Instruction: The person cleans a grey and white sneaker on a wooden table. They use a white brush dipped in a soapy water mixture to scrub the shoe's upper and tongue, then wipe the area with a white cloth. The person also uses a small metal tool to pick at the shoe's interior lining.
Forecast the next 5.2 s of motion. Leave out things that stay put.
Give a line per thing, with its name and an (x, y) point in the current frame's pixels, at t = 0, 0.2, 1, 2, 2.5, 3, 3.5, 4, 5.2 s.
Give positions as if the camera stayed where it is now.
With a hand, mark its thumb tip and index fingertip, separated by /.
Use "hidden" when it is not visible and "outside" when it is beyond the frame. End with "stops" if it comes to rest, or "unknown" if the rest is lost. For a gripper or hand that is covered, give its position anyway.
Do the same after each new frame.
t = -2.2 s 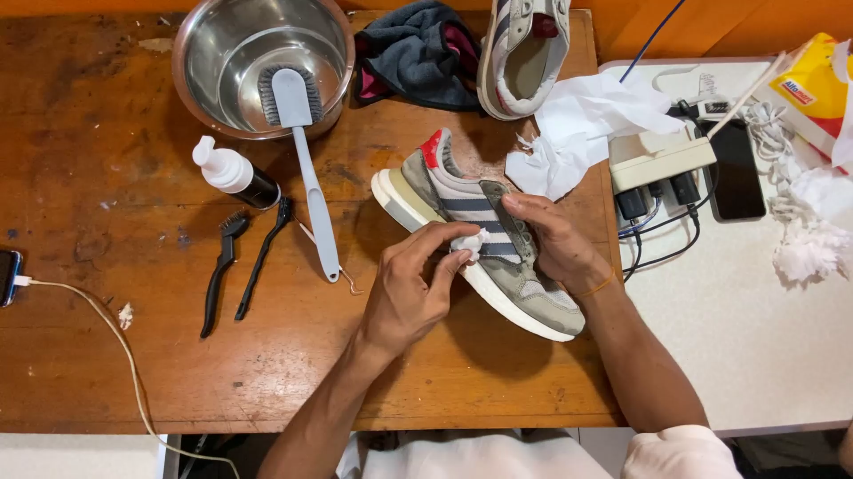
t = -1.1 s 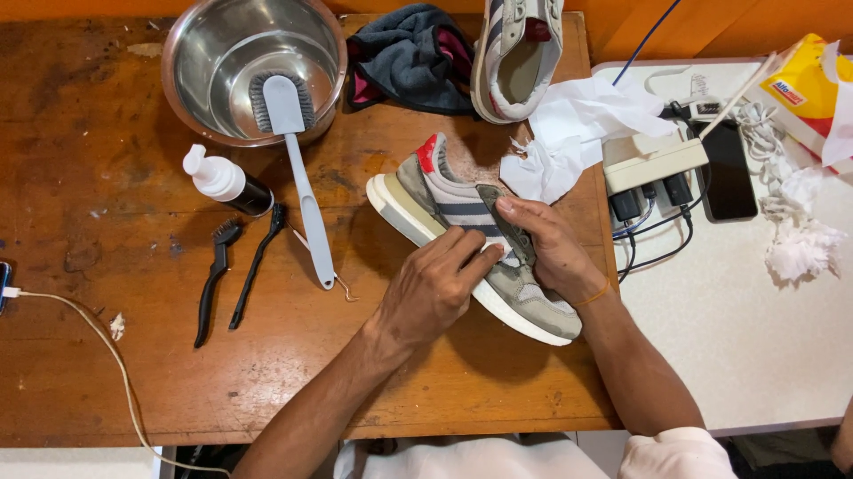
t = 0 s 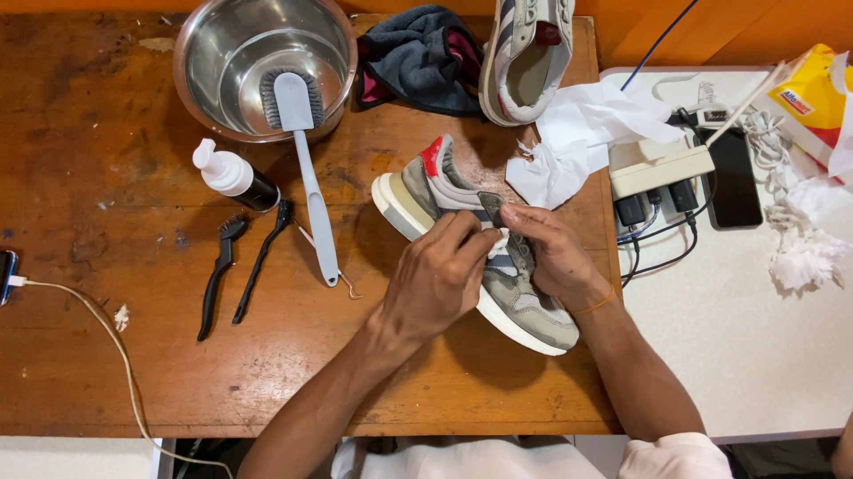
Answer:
grey and white striped sneaker: (485, 247) (487, 248) (483, 246) (446, 253) (452, 246) (466, 227) (474, 220) (480, 217) (472, 226)
small crumpled white tissue wad: (498, 242) (493, 240) (452, 240) (401, 226) (400, 229) (427, 231) (429, 232) (416, 230) (423, 233)
left hand: (479, 245)/(496, 241) (464, 246)/(488, 239) (438, 244)/(448, 238) (396, 241)/(398, 225) (404, 243)/(404, 240) (429, 252)/(432, 242) (427, 248)/(430, 242) (412, 236)/(416, 230) (418, 235)/(418, 227)
right hand: (517, 217)/(497, 209) (515, 217)/(495, 213) (513, 210)/(498, 201) (450, 227)/(434, 204) (468, 218)/(451, 203) (489, 197)/(472, 178) (497, 191)/(478, 180) (509, 186)/(491, 178) (487, 210)/(470, 178)

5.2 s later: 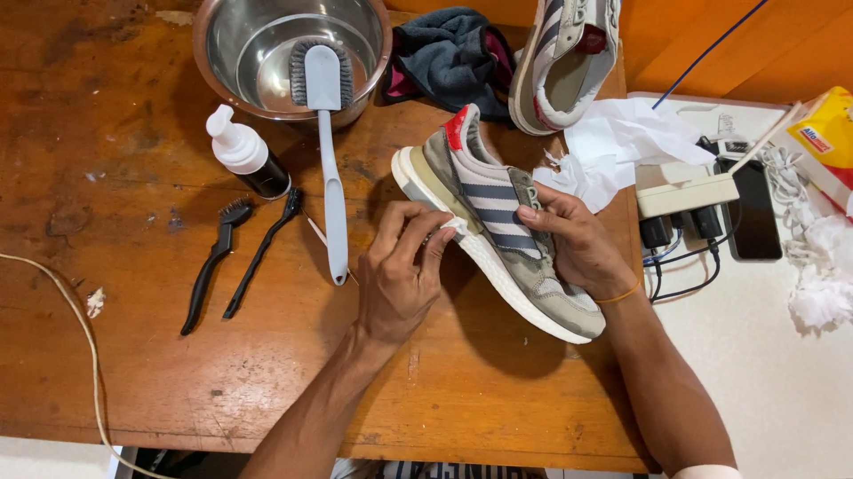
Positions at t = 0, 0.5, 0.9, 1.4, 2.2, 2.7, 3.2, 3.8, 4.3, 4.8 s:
small crumpled white tissue wad: (454, 226) (450, 224) hidden hidden (419, 270) (416, 245) (429, 256) (444, 269) (419, 245) (410, 241)
left hand: (449, 228)/(449, 220) (462, 232)/(443, 219) (456, 211)/(461, 202) (464, 190)/(466, 190) (449, 250)/(438, 277) (416, 251)/(438, 235) (439, 245)/(450, 223) (451, 277)/(477, 240) (417, 249)/(439, 226) (421, 235)/(426, 228)
right hand: (520, 211)/(500, 177) (521, 207)/(502, 174) (516, 210)/(498, 173) (511, 217)/(495, 177) (526, 209)/(506, 172) (530, 206)/(509, 172) (525, 208)/(506, 171) (529, 200)/(512, 165) (546, 197)/(528, 168) (513, 211)/(498, 170)

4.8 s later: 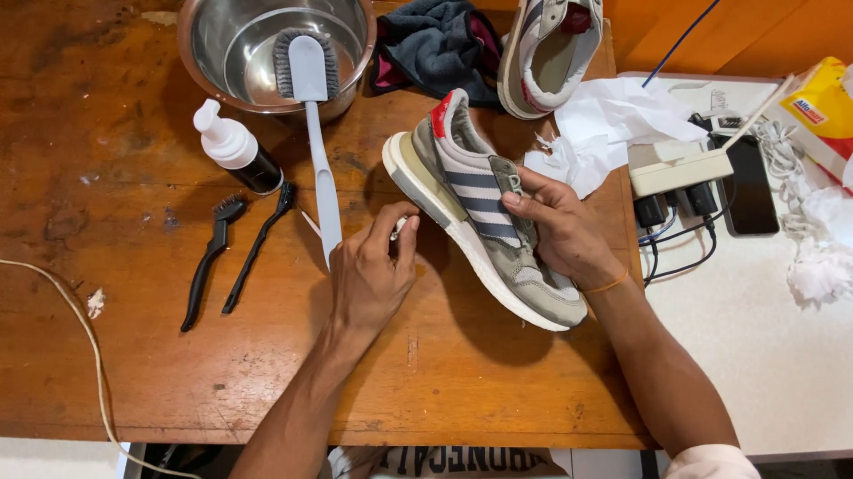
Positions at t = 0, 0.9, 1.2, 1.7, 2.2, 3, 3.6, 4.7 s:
grey and white striped sneaker: (485, 216) (470, 230) (470, 230) (470, 230) (474, 222) (460, 219) (472, 222) (464, 242)
small crumpled white tissue wad: (399, 228) (378, 218) (383, 225) stops
left hand: (410, 221)/(415, 214) (400, 235)/(411, 226) (409, 229)/(406, 207) (409, 222)/(422, 213) (454, 265)/(451, 259) (457, 281)/(472, 268) (472, 223)/(460, 156) (461, 211)/(444, 156)
right hand: (499, 193)/(483, 153) (509, 209)/(499, 164) (488, 204)/(495, 169) (487, 230)/(489, 169) (530, 187)/(510, 192) (493, 199)/(494, 172) (504, 209)/(514, 166) (466, 209)/(486, 204)

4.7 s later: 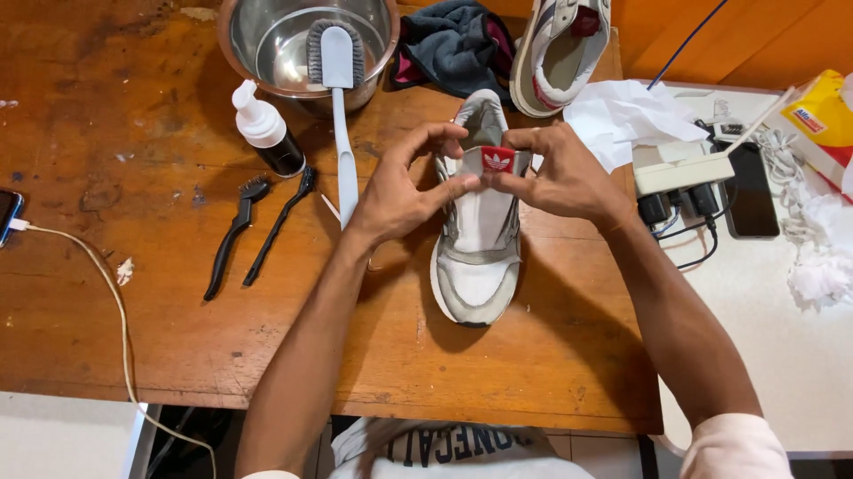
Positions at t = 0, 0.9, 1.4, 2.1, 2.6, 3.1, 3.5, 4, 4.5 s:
grey and white striped sneaker: (478, 210) (483, 198) (496, 202) (497, 188) (494, 163) stops
black and white foam pump bottle: (268, 130) (268, 130) (268, 130) (268, 130) (268, 130) (265, 128) (230, 114) (467, 197) (471, 189)
left hand: (476, 185)/(463, 135) (462, 151)/(475, 124) (517, 142)/(543, 132) (535, 145)/(551, 136) (269, 92)/(266, 74) (293, 137)/(207, 89) (262, 111)/(182, 77) (472, 223)/(485, 148) (475, 204)/(496, 138)
right hand: (480, 186)/(499, 182) (490, 183)/(509, 184) (476, 222)/(474, 198) (468, 207)/(484, 187) (481, 188)/(497, 183) (488, 191)/(520, 168) (487, 189)/(502, 186) (486, 188)/(495, 164) (494, 193)/(496, 166)

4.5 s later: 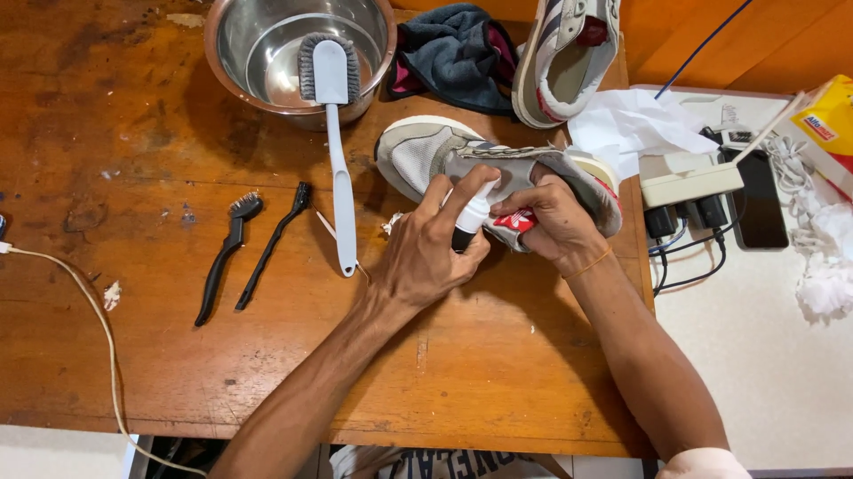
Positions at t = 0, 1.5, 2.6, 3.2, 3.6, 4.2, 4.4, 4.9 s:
black and white foam pump bottle: (472, 216) (180, 162) stops
long-handled white scrub brush: (335, 145) (335, 145) (330, 146) (352, 141) (296, 80) (305, 87) (303, 82) (295, 82)
left hand: (476, 232)/(498, 165) (201, 141)/(83, 105) (349, 179)/(323, 141) (336, 165)/(349, 136) (305, 89)/(301, 100) (295, 91)/(293, 92) (301, 94)/(291, 86) (292, 90)/(288, 81)
right hand: (495, 210)/(496, 180) (495, 201)/(504, 175) (512, 180)/(514, 170) (508, 198)/(504, 177) (499, 207)/(535, 197) (499, 207)/(521, 191) (501, 209)/(525, 193) (500, 208)/(527, 196)

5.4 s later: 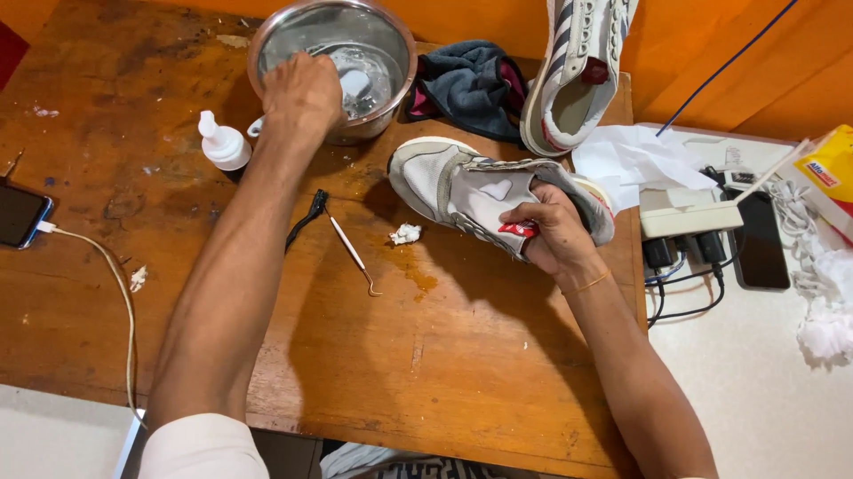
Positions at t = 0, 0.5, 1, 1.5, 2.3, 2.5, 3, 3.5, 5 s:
grey and white striped sneaker: (498, 196) (496, 199) (496, 197) (497, 196) (470, 209) (469, 209) (472, 206) (481, 201) (487, 199)
long-handled white scrub brush: (328, 96) (296, 107) (304, 129) (311, 132) (299, 137) (299, 141) (295, 147) (297, 134) (308, 142)
left hand: (317, 98)/(319, 108) (300, 127)/(285, 115) (290, 149)/(296, 146) (299, 148)/(310, 136) (290, 151)/(301, 132) (297, 153)/(294, 130) (292, 157)/(290, 141) (293, 146)/(288, 123) (300, 160)/(309, 135)
right hand: (500, 220)/(513, 205) (499, 223)/(504, 207) (510, 225)/(503, 200) (512, 226)/(505, 201) (474, 239)/(469, 217) (475, 239)/(464, 210) (481, 234)/(481, 220) (488, 228)/(490, 212) (481, 226)/(482, 194)

